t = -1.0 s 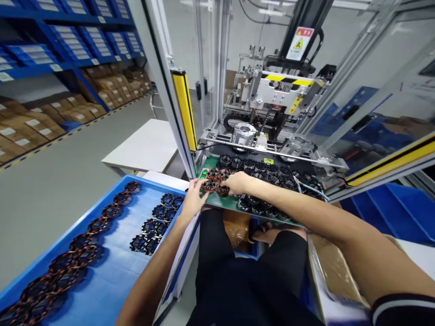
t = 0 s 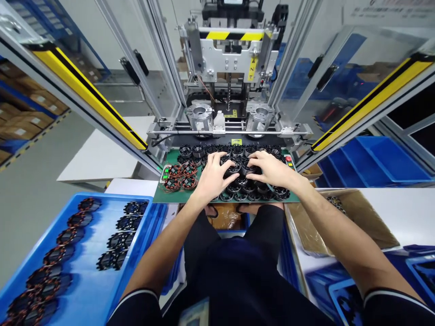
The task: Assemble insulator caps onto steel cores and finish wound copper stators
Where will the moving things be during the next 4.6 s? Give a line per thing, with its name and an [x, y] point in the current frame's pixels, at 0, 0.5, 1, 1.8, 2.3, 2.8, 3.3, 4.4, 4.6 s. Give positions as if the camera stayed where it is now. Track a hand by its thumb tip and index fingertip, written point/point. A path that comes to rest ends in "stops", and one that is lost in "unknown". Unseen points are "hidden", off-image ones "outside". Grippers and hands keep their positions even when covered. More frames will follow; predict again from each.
steel core with black insulator caps: [230, 167] [229, 167] [227, 194] [222, 199] [213, 185] [192, 181] [182, 182] [180, 196] [176, 173]
steel core with black insulator caps: [254, 168] [249, 162] [249, 174] [237, 177] [273, 97] [267, 103] hidden [259, 112] [259, 112]
left hand: [235, 174]/[234, 167] [234, 173]/[229, 172] [238, 217]/[223, 205] [241, 219]/[224, 207] [216, 195]/[205, 178] [187, 185]/[202, 179] [175, 182]/[199, 176] [203, 193]/[191, 174] [203, 197]/[178, 169]
right hand: [246, 177]/[247, 171] [247, 175]/[255, 168] [254, 192]/[240, 164] [249, 191]/[233, 166] [257, 111]/[266, 94] [257, 105]/[265, 101] unknown

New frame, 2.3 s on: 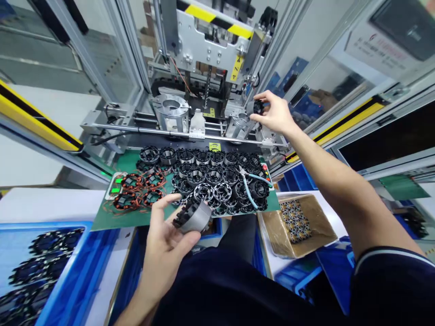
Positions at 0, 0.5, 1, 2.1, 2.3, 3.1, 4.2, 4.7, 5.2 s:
steel core with black insulator caps: [193, 216] [162, 217] [146, 222] [143, 247] [136, 212] [168, 100] [166, 103] stops
steel core with black insulator caps: [259, 107] [251, 111] hidden [242, 119] stops
left hand: [197, 229]/[181, 203] [154, 227]/[176, 206] [132, 226]/[172, 203] [179, 230]/[160, 202] [179, 236]/[138, 196] [68, 207]/[89, 200] [84, 202]/[96, 201] [79, 202]/[92, 202] [80, 202]/[91, 199]

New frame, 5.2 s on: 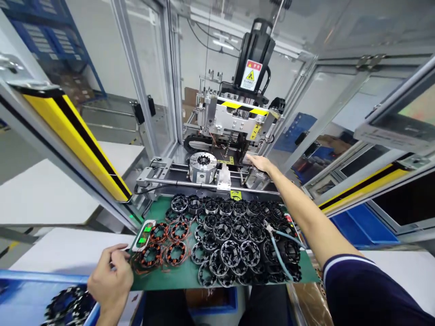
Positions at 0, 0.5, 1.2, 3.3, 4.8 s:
copper-wound stator: [150, 257] [150, 257] [92, 321] outside outside
left hand: [117, 251]/[125, 247] [148, 266]/[141, 253] [113, 286]/[107, 283] outside outside
right hand: [243, 159]/[245, 157] [272, 164]/[272, 161] [299, 248]/[303, 244] outside outside

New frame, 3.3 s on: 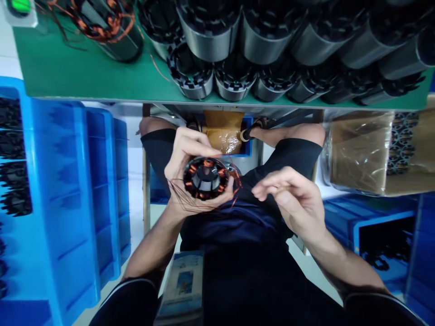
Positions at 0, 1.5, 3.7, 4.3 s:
copper-wound stator: [205, 178] [233, 200] [226, 198] [222, 211]
left hand: [248, 196]/[224, 156] [254, 219]/[245, 170] [260, 219]/[235, 177] [255, 229]/[232, 193]
right hand: [272, 196]/[263, 188] [250, 195]/[248, 196] [270, 222]/[251, 219] unknown

